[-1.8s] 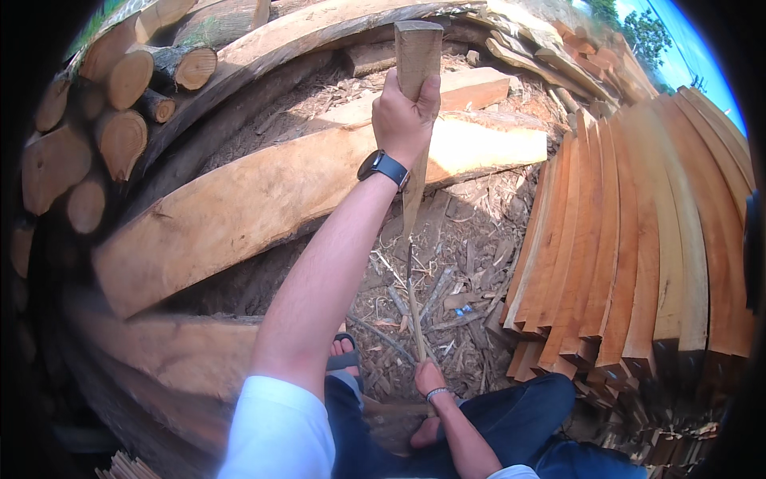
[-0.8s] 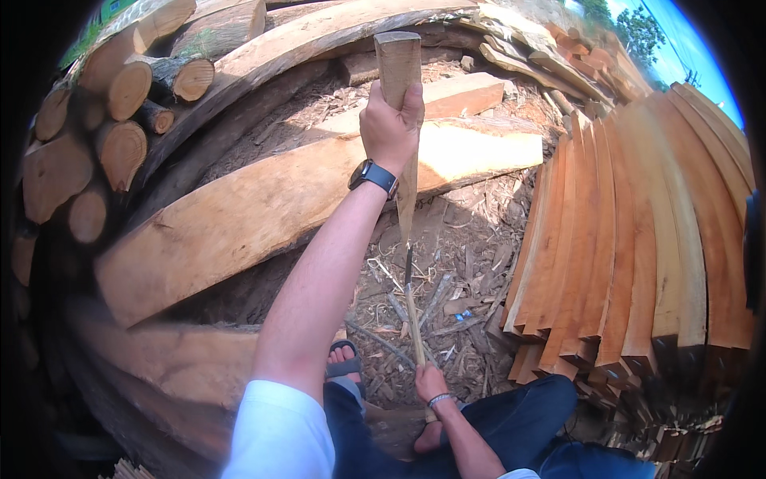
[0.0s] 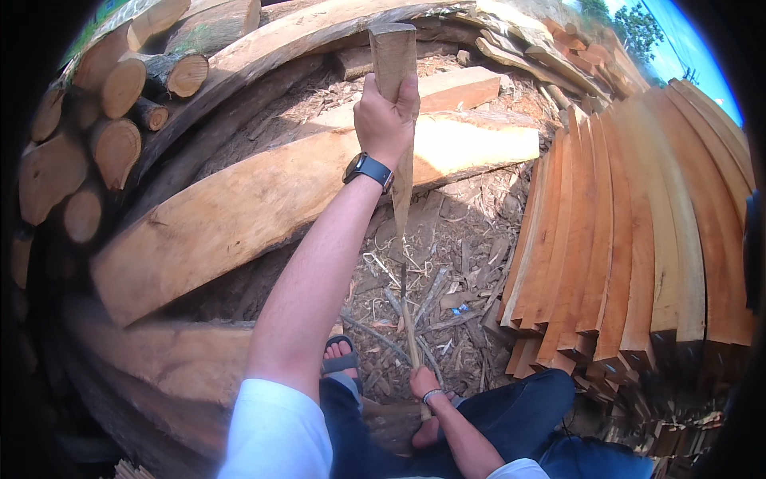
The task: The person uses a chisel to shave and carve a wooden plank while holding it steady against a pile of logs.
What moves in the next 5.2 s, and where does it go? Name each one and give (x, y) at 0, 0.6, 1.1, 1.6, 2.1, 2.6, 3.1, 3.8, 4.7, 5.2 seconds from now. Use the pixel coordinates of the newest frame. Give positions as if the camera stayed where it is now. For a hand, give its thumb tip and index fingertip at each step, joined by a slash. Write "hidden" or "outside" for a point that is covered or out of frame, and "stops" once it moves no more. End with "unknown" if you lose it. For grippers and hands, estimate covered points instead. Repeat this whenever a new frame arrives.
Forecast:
long wooden-handled chisel: (409, 329) (424, 302) (418, 307) (422, 314) (428, 291) (417, 312) (435, 281) (429, 287) (419, 305) (416, 316)
left hand: (421, 77)/(396, 84) (427, 83)/(401, 88) (429, 84)/(406, 86) (407, 82)/(389, 86) (398, 83)/(382, 88) (408, 83)/(392, 86) (407, 87)/(390, 92) (409, 86)/(394, 92) (422, 82)/(400, 84) (433, 81)/(408, 84)
right hand: (415, 364)/(417, 371) (418, 358)/(423, 360) (421, 355)/(426, 357) (419, 360)/(425, 364) (418, 355)/(424, 359) (418, 358)/(423, 364) (423, 351)/(426, 356) (421, 350)/(421, 357) (421, 358)/(422, 365) (420, 359)/(424, 363)

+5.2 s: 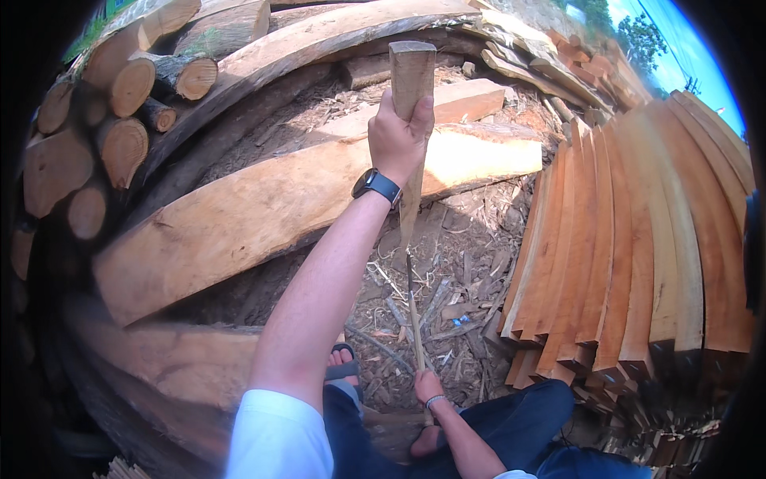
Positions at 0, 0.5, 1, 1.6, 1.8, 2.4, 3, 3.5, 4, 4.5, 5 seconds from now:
long wooden-handled chisel: (415, 326) (417, 313) (413, 325) (433, 310) (410, 327) (425, 312) (446, 285) (411, 331) (443, 297) (410, 329) (418, 327)
right hand: (419, 367)/(423, 371) (418, 366)/(421, 371) (418, 367)/(418, 376) (422, 362)/(426, 363) (415, 370)/(419, 375) (426, 360)/(428, 367) (428, 354)/(423, 361) (415, 365)/(410, 376) (427, 357)/(426, 364) (414, 375)/(416, 370) (428, 360)/(424, 357)

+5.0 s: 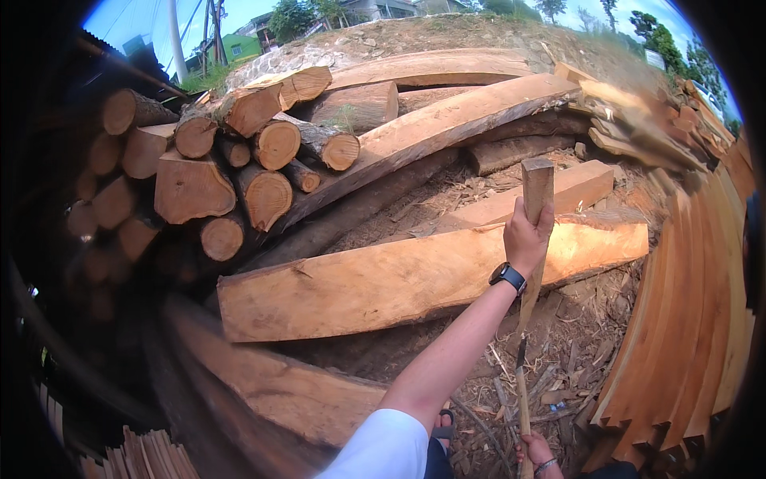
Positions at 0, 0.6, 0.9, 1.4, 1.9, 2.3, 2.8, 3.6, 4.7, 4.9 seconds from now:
tapered wooden plank: (535, 242) (550, 246) (550, 250) (548, 249) (548, 246) (549, 244) (550, 244) (558, 249) stops
left hand: (557, 204)/(540, 207) (557, 179)/(543, 189) (561, 180)/(551, 199) (558, 180)/(549, 196) (562, 190)/(543, 192) (565, 190)/(546, 191) (566, 192)/(547, 190) (577, 191)/(562, 192) (572, 196)/(553, 191) (574, 188)/(558, 187)

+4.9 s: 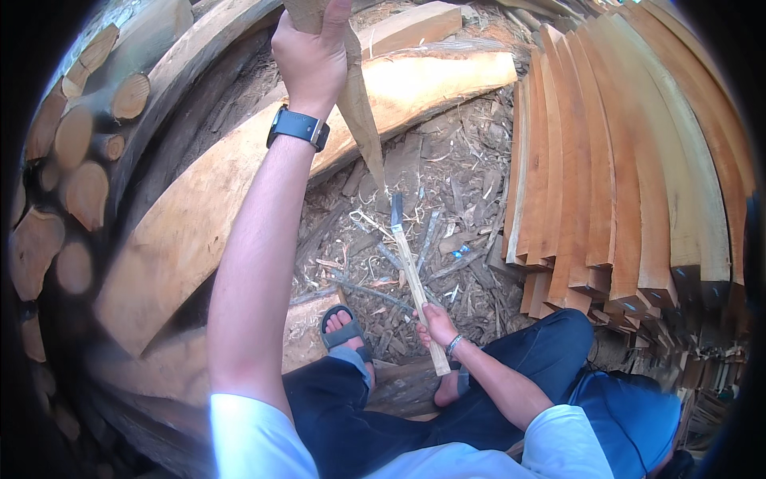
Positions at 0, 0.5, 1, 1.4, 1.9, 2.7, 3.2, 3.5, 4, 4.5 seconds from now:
tapered wooden plank: (347, 79) (338, 85) (334, 85) (337, 83) (335, 83) (328, 74) (328, 73) (334, 71) (324, 76) (325, 76)
long wooden-handled chisel: (414, 280) (409, 271) (417, 276) (415, 269) (446, 250) (415, 266) (421, 249) (416, 264) (414, 244) (414, 274)
left hand: outside/(330, 3) outside/(319, 5) outside/(316, 5) outside/(325, 3) outside/(321, 5) outside/(323, 14) (341, 0)/(320, 15) outside/(326, 16) (335, 5)/(316, 22) (326, 1)/(309, 18)
right hand: (425, 303)/(417, 313) (425, 307)/(429, 312) (430, 312)/(433, 316) (428, 304)/(433, 311) (444, 280)/(436, 292) (429, 302)/(434, 308) (429, 297)/(434, 302) (427, 304)/(434, 311) (425, 302)/(430, 308) (422, 311)/(429, 324)

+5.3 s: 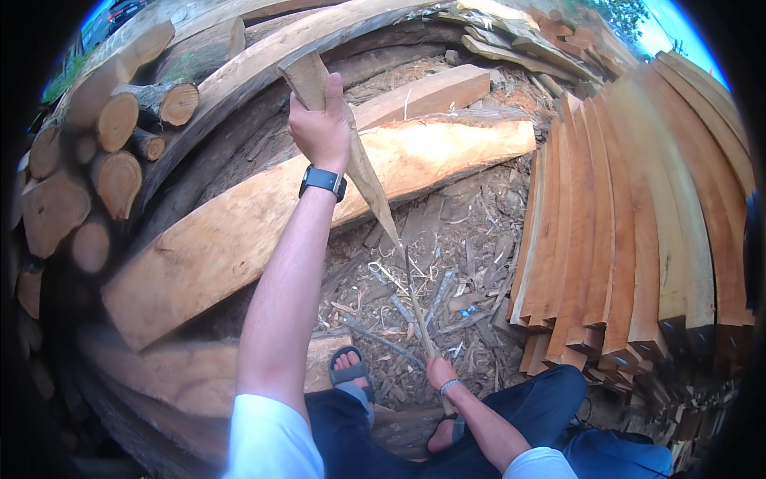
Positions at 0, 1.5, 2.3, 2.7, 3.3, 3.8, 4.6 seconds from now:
tapered wooden plank: (347, 148) (352, 154) (359, 149) (364, 148) (372, 147) (364, 148) (358, 147)
long wooden-handled chisel: (421, 321) (427, 301) (442, 284) (432, 291) (424, 314) (436, 287) (433, 286)
left hand: (341, 73)/(324, 88) (341, 78)/(325, 91) (352, 77)/(332, 88) (359, 77)/(336, 87) (368, 77)/(345, 86) stops
right hand: (428, 357)/(433, 362) (430, 350)/(434, 358) (433, 344)/(437, 348) (430, 348)/(434, 352) (431, 351)/(433, 359) (435, 342)/(433, 351) (436, 345)/(434, 357)

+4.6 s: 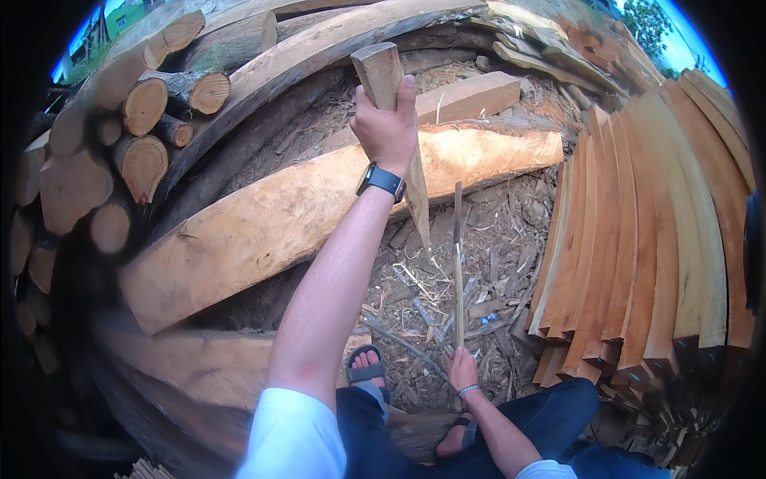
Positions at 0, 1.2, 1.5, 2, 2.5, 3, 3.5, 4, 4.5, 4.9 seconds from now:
tapered wooden plank: (403, 146) (406, 155) (411, 153) (408, 148) (394, 146) (396, 149) (411, 145) (402, 145) (381, 165) (336, 194)
long wooden-handled chisel: (460, 291) (462, 305) (444, 331) (463, 294) (443, 324) (451, 302) (446, 316) (447, 302) (490, 282) (483, 320)
left hand: (415, 75)/(392, 87) (425, 75)/(397, 90) (429, 76)/(399, 92) (427, 74)/(398, 86) (389, 72)/(367, 87) (392, 74)/(373, 88) (410, 74)/(390, 86) (409, 74)/(391, 83) (287, 100)/(339, 118) (251, 121)/(280, 150)
right hand: (457, 350)/(454, 361) (461, 350)/(459, 362) (450, 364)/(451, 379) (455, 354)/(454, 364) (450, 359)/(452, 368) (449, 355)/(448, 365) (449, 357)/(445, 370) (454, 349)/(448, 359) (472, 330)/(468, 337) (467, 329)/(460, 334)

